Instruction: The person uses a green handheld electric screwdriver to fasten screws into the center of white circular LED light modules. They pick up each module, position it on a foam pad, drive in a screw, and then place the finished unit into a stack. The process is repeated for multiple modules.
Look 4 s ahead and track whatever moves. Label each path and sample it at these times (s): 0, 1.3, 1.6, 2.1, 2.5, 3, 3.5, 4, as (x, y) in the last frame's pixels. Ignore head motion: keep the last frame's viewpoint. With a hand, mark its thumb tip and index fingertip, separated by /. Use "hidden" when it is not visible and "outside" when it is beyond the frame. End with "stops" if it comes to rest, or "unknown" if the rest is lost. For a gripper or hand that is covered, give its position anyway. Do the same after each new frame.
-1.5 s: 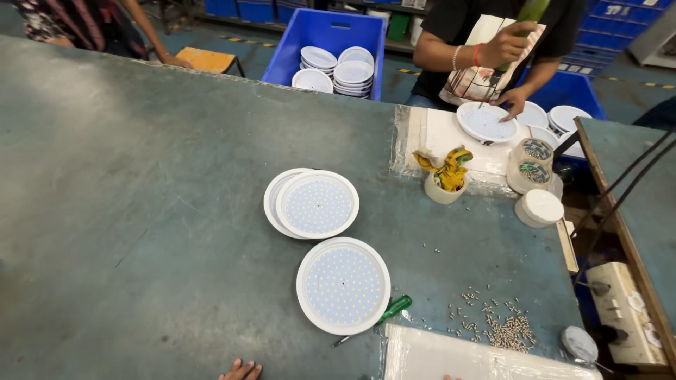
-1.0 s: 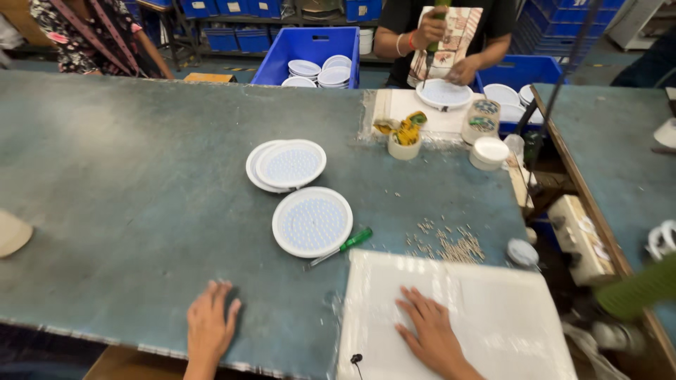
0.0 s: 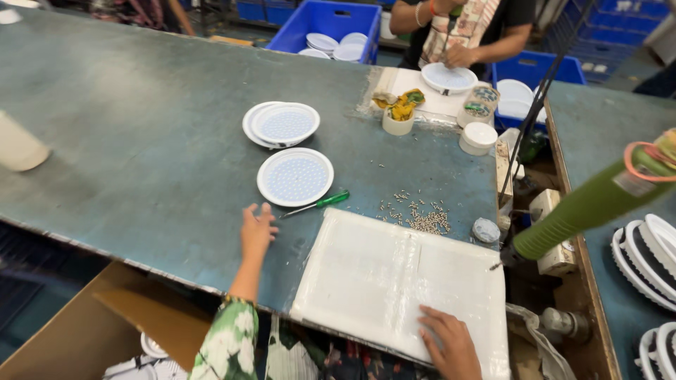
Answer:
white round LED light module: (295, 176) (319, 171) (356, 281) (394, 297) (397, 302) (395, 298) (407, 304) (415, 310)
left hand: (268, 204)/(258, 204) (353, 254)/(351, 247) (323, 272)/(324, 263) (352, 272)/(350, 262) (352, 271)/(345, 258) (344, 274)/(334, 259) (360, 280)/(355, 266) (377, 282)/(373, 271)
right hand: (424, 333)/(424, 322) (435, 342)/(443, 328) (481, 335)/(470, 309) (455, 323)/(468, 312) (460, 328)/(472, 315) (458, 332)/(474, 314) (450, 333)/(470, 317) (455, 339)/(474, 323)

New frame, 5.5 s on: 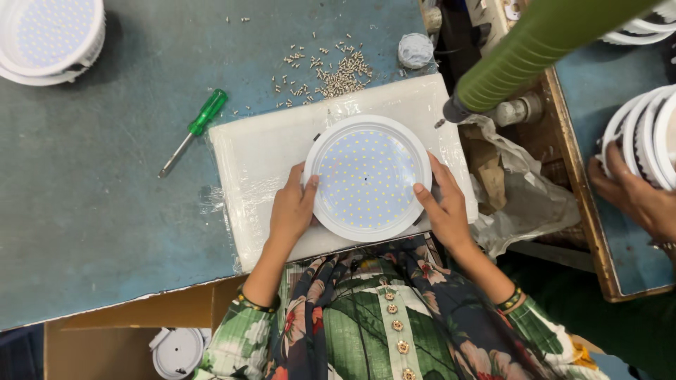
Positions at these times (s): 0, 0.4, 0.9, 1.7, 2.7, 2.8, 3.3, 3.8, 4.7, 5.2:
white round LED light module: (367, 178) (328, 182) (354, 193) (350, 188) (347, 190) (347, 189) (344, 192) (342, 201) stops
green electric screwdriver: (533, 47) (533, 47) (533, 47) (533, 47) (533, 47) (533, 47) (533, 47) (533, 47) outside (467, 91)
left hand: (315, 178)/(309, 164) (296, 194)/(312, 193) (298, 192)/(296, 174) (369, 232)/(365, 169) (339, 239)/(378, 183) (341, 239)/(378, 182) (339, 239)/(375, 180) (335, 128)/(334, 103) (316, 82)/(316, 75) (301, 126)/(301, 118)
right hand: (417, 183)/(426, 152) (462, 186)/(399, 150) (411, 181)/(397, 163) (405, 193)/(401, 165) (405, 195)/(401, 169) (405, 195)/(401, 168) (402, 194)/(398, 167) (434, 195)/(431, 168) outside (540, 97)/(425, 40)

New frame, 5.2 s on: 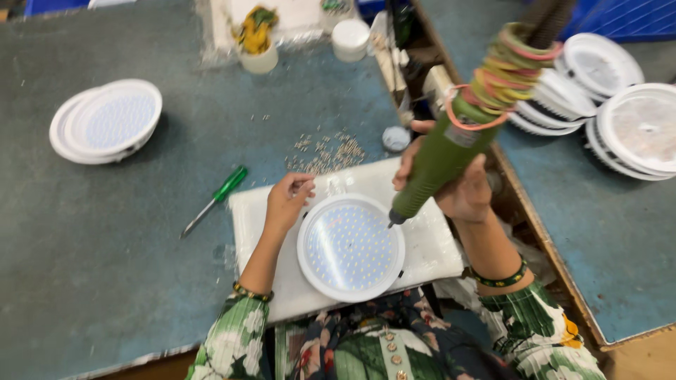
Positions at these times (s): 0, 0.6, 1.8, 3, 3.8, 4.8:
white round LED light module: (351, 248) (351, 248) (351, 248) (350, 236) (352, 235) (355, 234)
green electric screwdriver: (444, 153) (492, 188) (488, 197) (489, 202) (470, 199) (480, 177)
left hand: (312, 184)/(311, 178) (303, 189)/(305, 186) (360, 229)/(368, 228) (376, 255)/(371, 221) (377, 255)/(372, 221) (376, 230)/(371, 213)
right hand: (487, 154)/(415, 122) (538, 211)/(457, 186) (569, 222)/(470, 180) (522, 230)/(458, 191) (500, 224)/(443, 189) (519, 202)/(449, 177)

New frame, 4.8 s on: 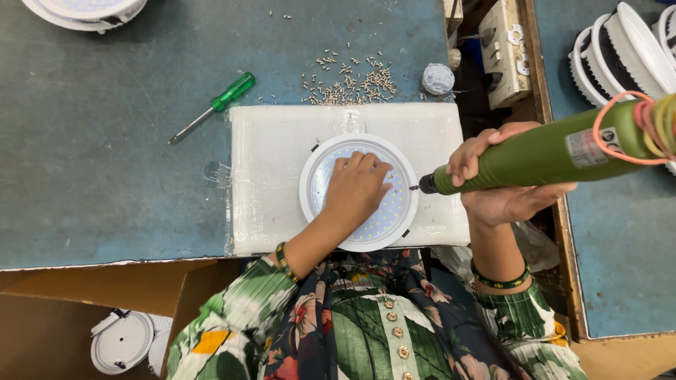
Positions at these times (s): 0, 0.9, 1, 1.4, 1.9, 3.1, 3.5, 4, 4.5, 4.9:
green electric screwdriver: (539, 155) (549, 154) (563, 155) (569, 153) (559, 156) (425, 163) (404, 165) (371, 168) (463, 134) (506, 146)
left hand: (387, 190)/(386, 171) (402, 187)/(399, 179) (398, 190)/(396, 180) (390, 190)/(386, 166) (386, 190)/(383, 165) (316, 181)/(317, 171) (316, 181)/(317, 172) (316, 181)/(316, 168) (317, 180)/(313, 169) (338, 106)/(329, 80)
right hand: (576, 193)/(496, 148) (587, 188)/(511, 142) (597, 191)/(518, 143) (626, 195)/(525, 140) (616, 197)/(516, 143) (457, 193)/(393, 154) (434, 194)/(377, 153) (398, 201)/(342, 162) (506, 164)/(420, 135) (554, 173)/(474, 143)

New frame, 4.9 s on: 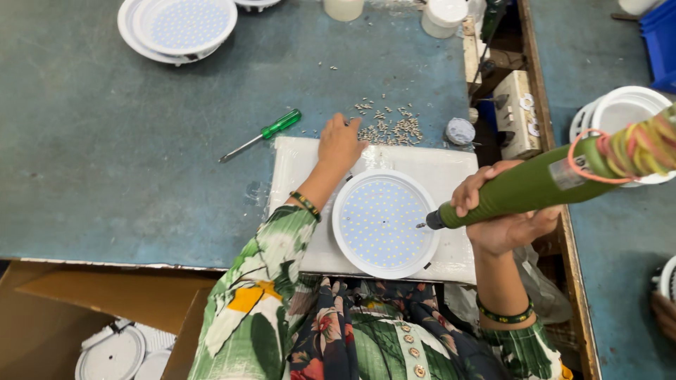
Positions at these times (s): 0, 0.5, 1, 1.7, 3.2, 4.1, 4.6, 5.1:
green electric screwdriver: (523, 187) (526, 193) (522, 187) (548, 181) (479, 156) (465, 147) (447, 140) (500, 143)
left hand: (365, 144)/(359, 121) (365, 133)/(367, 131) (348, 161)/(345, 157) (355, 196)/(360, 190) (402, 245)/(393, 212) (401, 242)/(393, 212) (399, 239)/(392, 211) (356, 178)/(353, 165)
right hand: (566, 213)/(493, 183) (562, 217)/(495, 186) (563, 211)/(489, 181) (604, 216)/(514, 172) (502, 177)/(457, 145) (494, 160)/(445, 139) (480, 153)/(427, 136) (536, 165)/(469, 144)

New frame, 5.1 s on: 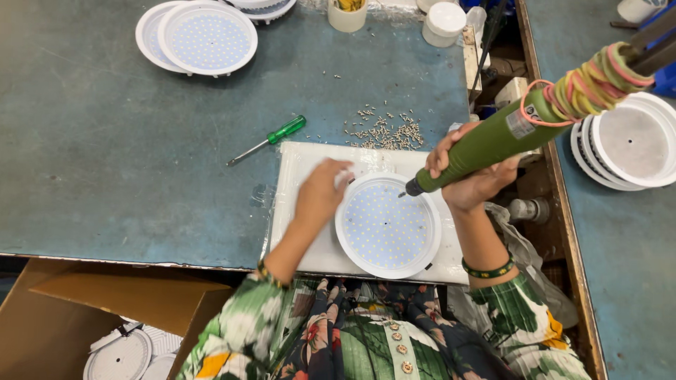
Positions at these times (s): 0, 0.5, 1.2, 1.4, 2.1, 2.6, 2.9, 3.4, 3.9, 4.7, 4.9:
green electric screwdriver: (488, 142) (526, 180) (536, 183) (534, 198) (526, 255) (520, 249) (500, 245) (484, 254) (473, 247) (463, 135) (446, 135)
left hand: (352, 180)/(349, 167) (361, 190)/(366, 189) (375, 210)/(380, 210) (376, 211)/(382, 211) (370, 260)/(378, 257) (377, 257)/(385, 254) (378, 259)/(387, 252) (377, 263)/(385, 255) (376, 260)/(384, 253) (377, 272)/(393, 239) (380, 270)/(396, 238)
right hand: (522, 163)/(459, 145) (560, 211)/(485, 176) (584, 213)/(490, 174) unknown

